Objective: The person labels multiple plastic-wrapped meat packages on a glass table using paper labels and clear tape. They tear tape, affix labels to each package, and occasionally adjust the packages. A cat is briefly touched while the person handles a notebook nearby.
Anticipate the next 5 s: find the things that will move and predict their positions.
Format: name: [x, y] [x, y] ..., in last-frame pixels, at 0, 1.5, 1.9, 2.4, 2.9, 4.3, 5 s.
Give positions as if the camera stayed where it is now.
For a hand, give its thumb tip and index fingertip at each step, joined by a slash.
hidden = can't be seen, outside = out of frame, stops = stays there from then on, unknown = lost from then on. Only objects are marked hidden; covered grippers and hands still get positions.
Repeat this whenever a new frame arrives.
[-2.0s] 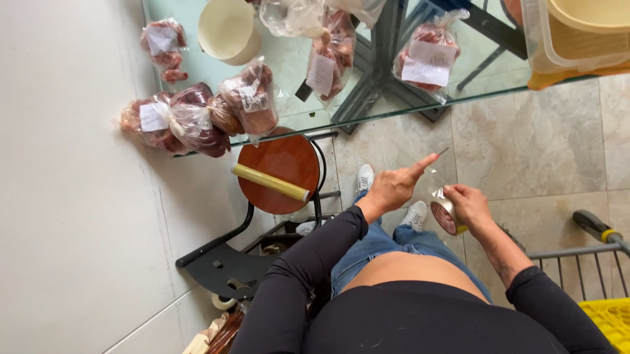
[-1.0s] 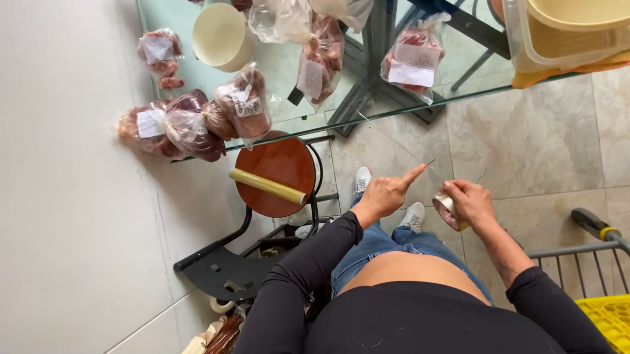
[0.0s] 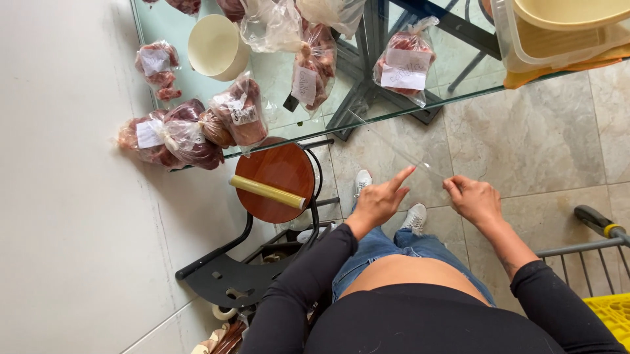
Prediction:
meat bag with large white label: [406, 63] [406, 63] [406, 63] [406, 63] [406, 63] [384, 89] [355, 81]
strip of clear tape: [394, 148] [365, 147] [372, 146] [393, 88] hidden hidden hidden
left hand: [406, 190]/[413, 168] [361, 134]/[346, 135] [366, 117]/[367, 122] [361, 80]/[356, 79] [357, 79]/[348, 74] [395, 89]/[376, 91] [367, 96]/[344, 88]
right hand: [448, 182]/[448, 185] [374, 145]/[376, 142] [382, 147]/[382, 143] [417, 96]/[425, 81] [432, 101]/[438, 86] [420, 81]/[436, 52] [375, 69]/[360, 80]

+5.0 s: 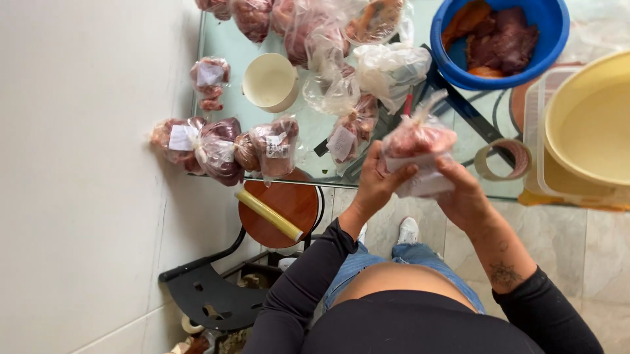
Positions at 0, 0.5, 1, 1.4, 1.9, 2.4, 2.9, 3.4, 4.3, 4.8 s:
meat bag with large white label: [418, 155] [318, 158] [183, 111] [194, 109] [211, 108] [209, 111] [196, 103] [181, 94] stops
small labeled meat bag: [210, 78] [210, 78] [210, 78] [210, 78] [197, 78] [181, 84] [148, 75] stops
small unlabeled meat bag: [215, 7] [215, 7] [215, 7] [215, 7] [215, 7] [215, 7] [223, 14] [188, 34] [188, 61] [369, 175]
left hand: [422, 169]/[403, 154] [270, 153]/[298, 147] [157, 118]/[157, 114] [203, 117]/[198, 121] [214, 78]/[199, 69] [206, 89]/[198, 87] [228, 26]/outside [188, 55]/[181, 39] [169, 63]/[166, 67] [350, 168]/[342, 169]
right hand: [439, 152]/[420, 154] [328, 151]/[326, 159] [197, 123]/[199, 86] [219, 110]/[190, 99] [211, 135]/[226, 93] [202, 131]/[221, 94] [207, 90]/[204, 64] [249, 68]/[245, 47] [412, 175]/[418, 162] [471, 232]/[473, 220]

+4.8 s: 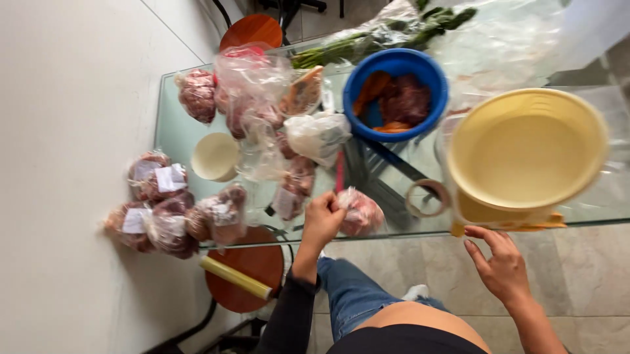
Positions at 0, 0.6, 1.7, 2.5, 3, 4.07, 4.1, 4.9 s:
small unlabeled meat bag: [358, 212] [553, 278] hidden hidden hidden hidden hidden hidden
left hand: [340, 211]/[333, 214] outside outside outside outside outside outside outside
right hand: [468, 243]/[466, 231] outside outside outside outside outside outside outside

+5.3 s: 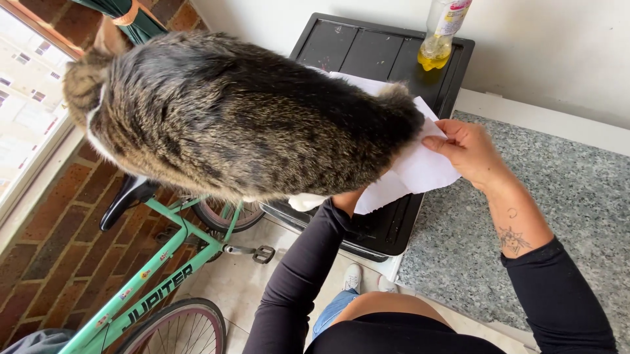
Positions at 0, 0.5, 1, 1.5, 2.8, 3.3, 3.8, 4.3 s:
loose sheet of paper: [415, 162] [404, 158] [416, 159] [426, 150] [419, 135] [415, 140] [411, 171] [414, 182]
left hand: [414, 138]/[413, 123] [404, 136]/[396, 139] [385, 153]/[373, 153] [358, 175]/[353, 184] [347, 134]/[346, 142] [315, 133]/[319, 151] [358, 142]/[344, 132] [366, 143]/[360, 144]
right hand: [424, 145]/[424, 135] [408, 120]/[413, 123] [407, 141]/[409, 138] [424, 145]/[420, 138] [393, 146]/[375, 137] [403, 152]/[385, 140] [377, 190]/[377, 169] [368, 201]/[371, 180]

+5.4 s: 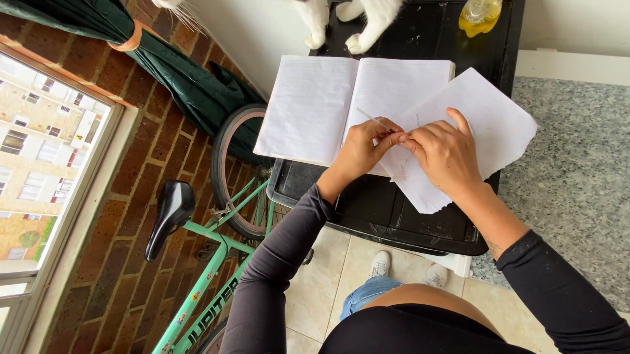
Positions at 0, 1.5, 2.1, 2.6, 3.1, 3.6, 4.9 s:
small paper label: hidden [405, 139] [405, 139] [405, 139] [405, 139] [405, 139] outside
ballpoint pen: [377, 122] [386, 111] [389, 117] [391, 122] [388, 124] [387, 107] hidden
left hand: [406, 138]/[395, 138] [396, 117]/[392, 119] [399, 125]/[395, 126] [405, 132]/[402, 132] [403, 136]/[397, 137] [406, 117]/[402, 118] outside
right hand: [404, 142]/[413, 138] [395, 149]/[405, 114] [396, 151]/[405, 114] [397, 157]/[408, 116] [397, 159]/[407, 116] [398, 154]/[409, 111] [561, 119]/outside

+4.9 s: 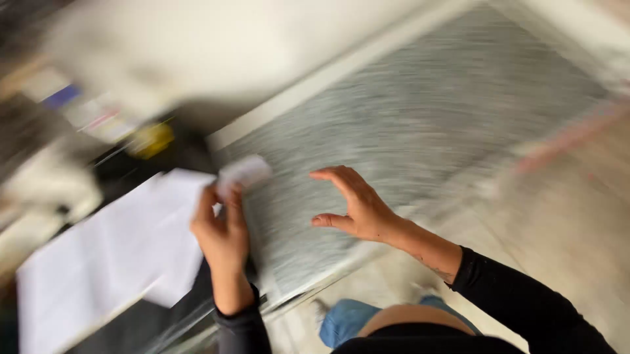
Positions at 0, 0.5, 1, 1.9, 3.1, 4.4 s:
small paper label: [244, 174] [544, 329] outside outside outside outside
left hand: [231, 189]/[231, 187] [523, 314]/[498, 303] outside outside outside outside
right hand: [312, 221]/[312, 174] [502, 303]/[495, 305] outside outside outside outside

